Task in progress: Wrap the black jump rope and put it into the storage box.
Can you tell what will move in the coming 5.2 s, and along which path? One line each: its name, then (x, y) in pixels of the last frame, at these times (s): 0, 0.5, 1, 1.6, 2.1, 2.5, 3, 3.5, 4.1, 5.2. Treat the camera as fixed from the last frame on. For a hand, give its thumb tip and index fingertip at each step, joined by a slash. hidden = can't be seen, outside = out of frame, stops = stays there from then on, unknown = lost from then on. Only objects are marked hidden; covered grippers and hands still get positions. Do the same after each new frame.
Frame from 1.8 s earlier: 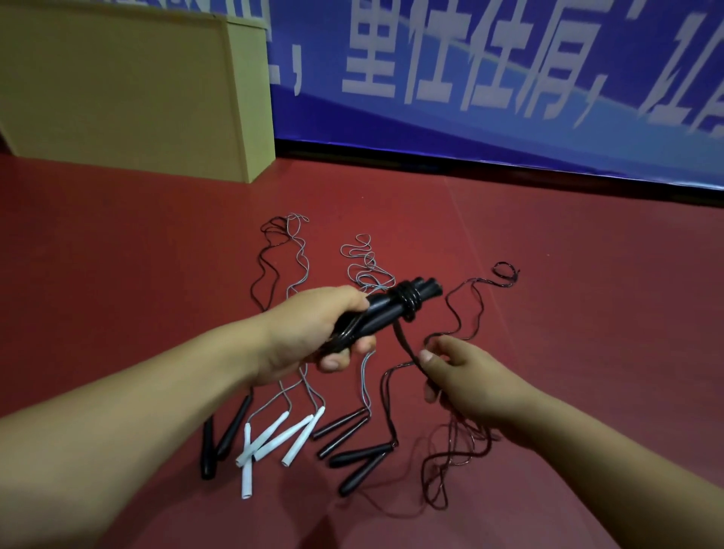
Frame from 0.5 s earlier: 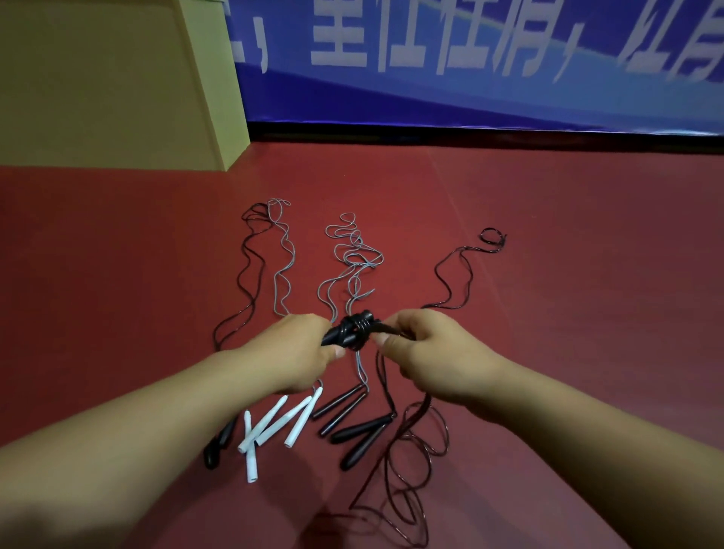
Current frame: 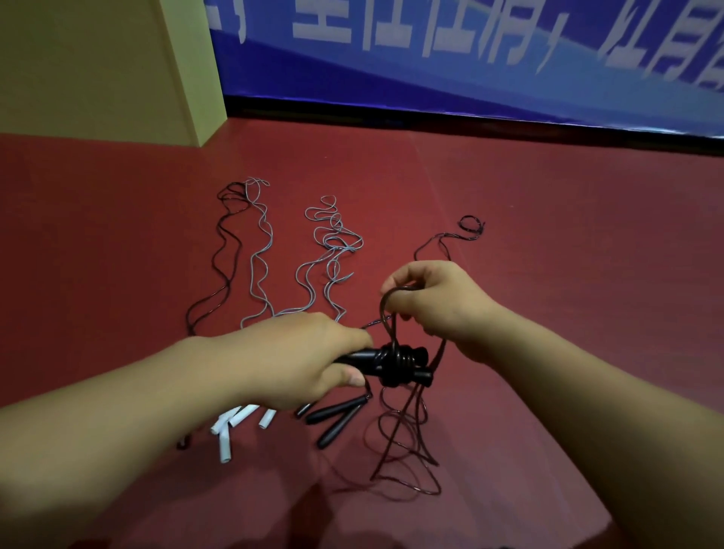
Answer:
black jump rope: (387, 363) (392, 364) (368, 369) (363, 371) (365, 316) (312, 230) (307, 254) (344, 309) (370, 362) (314, 247)
left hand: (364, 376)/(358, 365) (363, 381)/(364, 386) (350, 382)/(347, 386) (346, 379)/(341, 389) (347, 323)/(348, 345) (300, 240)/(308, 261) (300, 263)/(293, 272) (335, 319)/(313, 326) (355, 365)/(337, 368) (304, 265)/(313, 281)
right hand: (388, 303)/(383, 297) (405, 306)/(389, 290) (407, 286)/(387, 282) (366, 291)/(355, 291) (364, 313)/(362, 313) (349, 307)/(342, 328) (340, 310)/(356, 326) (370, 280)/(375, 300) (371, 290)/(375, 299) (339, 307)/(341, 326)

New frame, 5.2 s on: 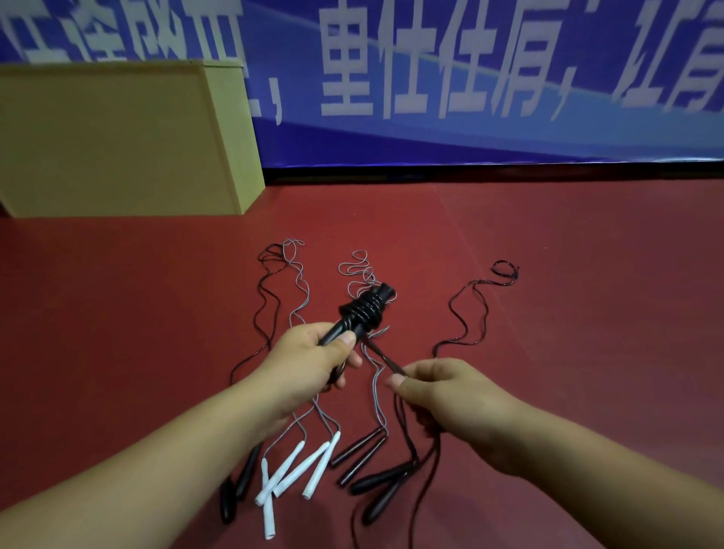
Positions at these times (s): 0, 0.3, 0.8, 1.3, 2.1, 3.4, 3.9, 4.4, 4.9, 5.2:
black jump rope: (359, 317) (359, 318) (360, 342) (398, 395) (425, 356) (354, 347) (392, 385) (423, 420) (436, 372) (409, 333)
left hand: (350, 334)/(360, 350) (348, 334)/(357, 347) (348, 355)/(341, 361) (389, 407)/(384, 401) (415, 385)/(435, 375) (347, 361)/(329, 357) (380, 395)/(378, 376) (404, 428)/(408, 410) (415, 389)/(407, 391) (404, 362)/(393, 366)
right hand: (387, 376)/(389, 395) (397, 380)/(400, 397) (389, 389)/(391, 422) (410, 362)/(419, 386) (420, 369)/(417, 373) (398, 377)/(411, 388) (419, 341)/(430, 362) (422, 353)/(431, 357) (445, 371)/(442, 363) (411, 365)/(421, 386)

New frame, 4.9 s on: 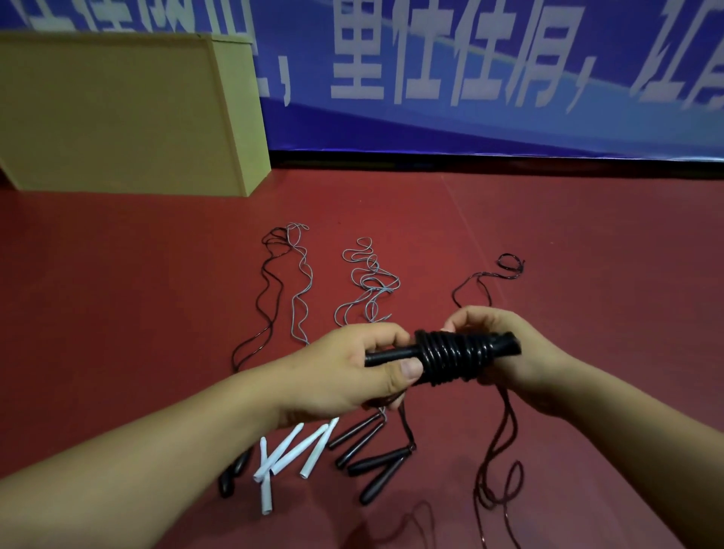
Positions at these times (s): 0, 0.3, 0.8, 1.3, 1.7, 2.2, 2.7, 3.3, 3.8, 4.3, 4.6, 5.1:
black jump rope: (441, 355) (416, 316) (364, 314) (387, 357) (409, 397) (407, 404) (420, 428) (416, 295) (377, 303) (378, 320) (378, 343) (413, 407)
left hand: (421, 370)/(412, 373) (410, 344)/(399, 347) (356, 331)/(343, 334) (373, 367)/(364, 356) (387, 396)/(391, 383) (383, 405)/(385, 392) (391, 424)/(392, 420) (396, 318)/(407, 320) (364, 313)/(357, 331) (364, 326)/(341, 335) (365, 343)/(333, 347) (389, 386)/(374, 386)
right hand: (450, 356)/(447, 348) (416, 348)/(425, 370) (392, 380)/(399, 400) (404, 373)/(410, 386) (412, 368)/(414, 363) (412, 369)/(415, 378) (406, 371)/(416, 378) (410, 321)/(407, 346) (388, 378)/(382, 371) (390, 361)/(420, 388) (400, 341)/(432, 362) (406, 340)/(430, 344)

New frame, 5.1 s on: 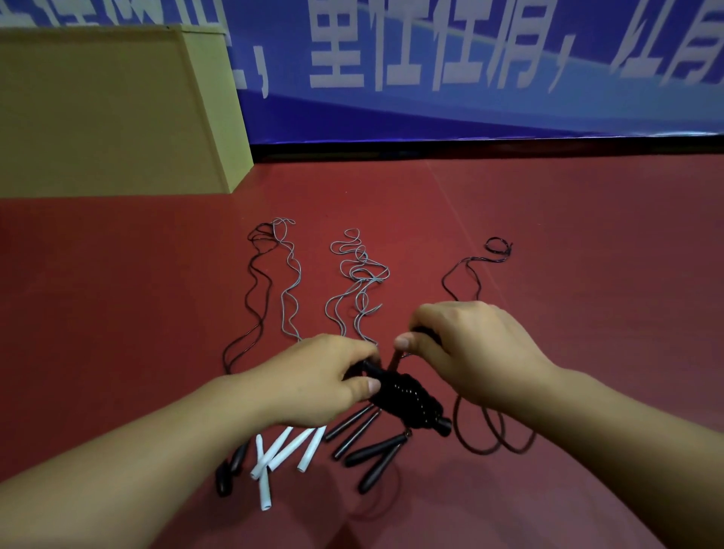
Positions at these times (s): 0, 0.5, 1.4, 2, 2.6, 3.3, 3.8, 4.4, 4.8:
black jump rope: (402, 396) (433, 380) (399, 299) (370, 318) (400, 381) (437, 402) (409, 298) (403, 320) (398, 319)
left hand: (377, 377)/(362, 377) (389, 357)/(384, 365) (366, 297)/(371, 310) (346, 310)/(332, 324) (372, 361)/(367, 375) (399, 366)/(396, 381) (360, 293)/(385, 300) (371, 306)/(373, 336) (376, 307)/(356, 332)
right hand: (391, 329)/(416, 332) (412, 320)/(427, 330) (369, 367)/(372, 367) (372, 373)/(384, 380) (393, 332)/(405, 331) (419, 338)/(436, 334) (392, 325)/(410, 347) (360, 390)/(374, 380) (364, 376)/(395, 386)

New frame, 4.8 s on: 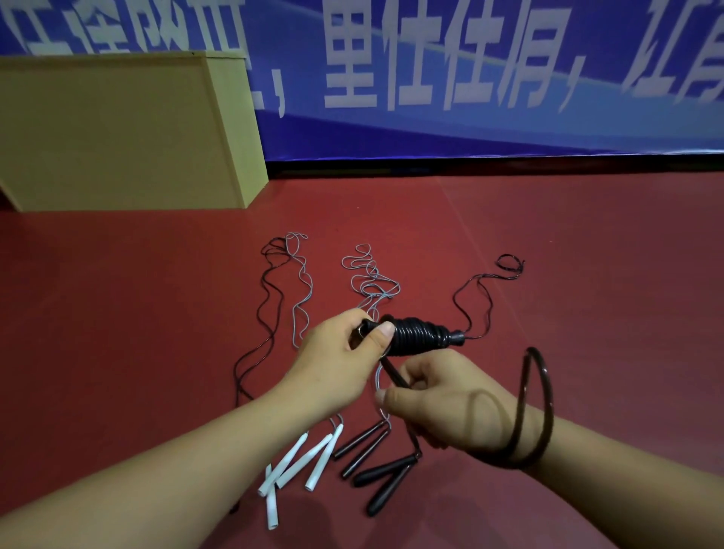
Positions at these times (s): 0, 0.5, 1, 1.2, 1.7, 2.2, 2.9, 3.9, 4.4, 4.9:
black jump rope: (409, 336) (392, 336) (385, 355) (382, 371) (417, 398) (457, 381) (424, 345) (378, 387) (405, 409) (429, 384)
left hand: (388, 323)/(368, 348) (374, 325)/(357, 336) (372, 341)/(349, 348) (376, 358)/(360, 359) (395, 371)/(383, 380) (407, 342)/(408, 367) (382, 321)/(390, 351) (375, 359)/(352, 368) (386, 376)/(373, 383) (398, 345)/(389, 351)
right hand: (376, 393)/(407, 404) (381, 400)/(409, 412) (374, 408)/(405, 430) (398, 385)/(402, 414) (424, 346)/(434, 356) (426, 343)/(425, 358) (386, 407)/(387, 405) (400, 393)/(405, 407) (413, 341)/(423, 345) (409, 332)/(419, 348)

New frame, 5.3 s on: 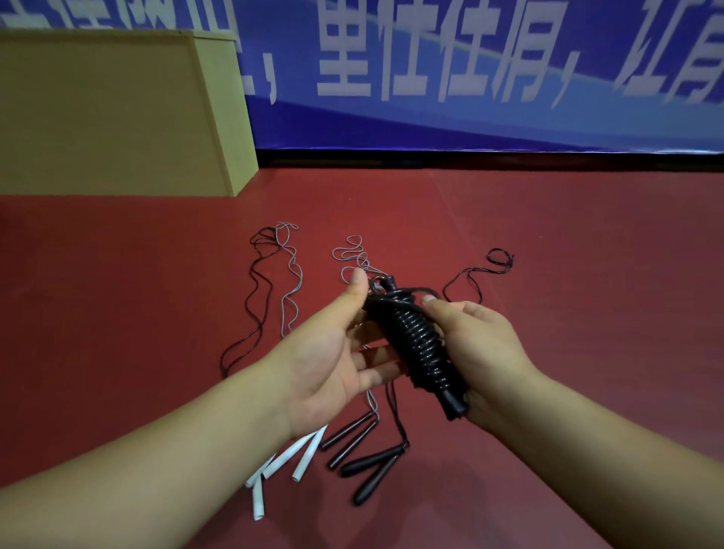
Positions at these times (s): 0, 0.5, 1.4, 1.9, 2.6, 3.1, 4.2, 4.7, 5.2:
black jump rope: (415, 345) (382, 362) (345, 348) (354, 353) (367, 351) (357, 355) (358, 373) (358, 382) (350, 385)
left hand: (370, 274)/(407, 308) (422, 309)/(429, 328) (390, 366)/(381, 329) (388, 380)/(382, 322) (388, 353)/(402, 311) (366, 272)/(410, 324) unknown
right hand: (420, 294)/(425, 311) (390, 307)/(401, 325) (391, 313)/(392, 329) (402, 310)/(406, 318) (410, 286)/(424, 311) (377, 323)/(383, 320) (394, 332)/(388, 310) (391, 354)/(388, 347) (383, 337)/(394, 336)

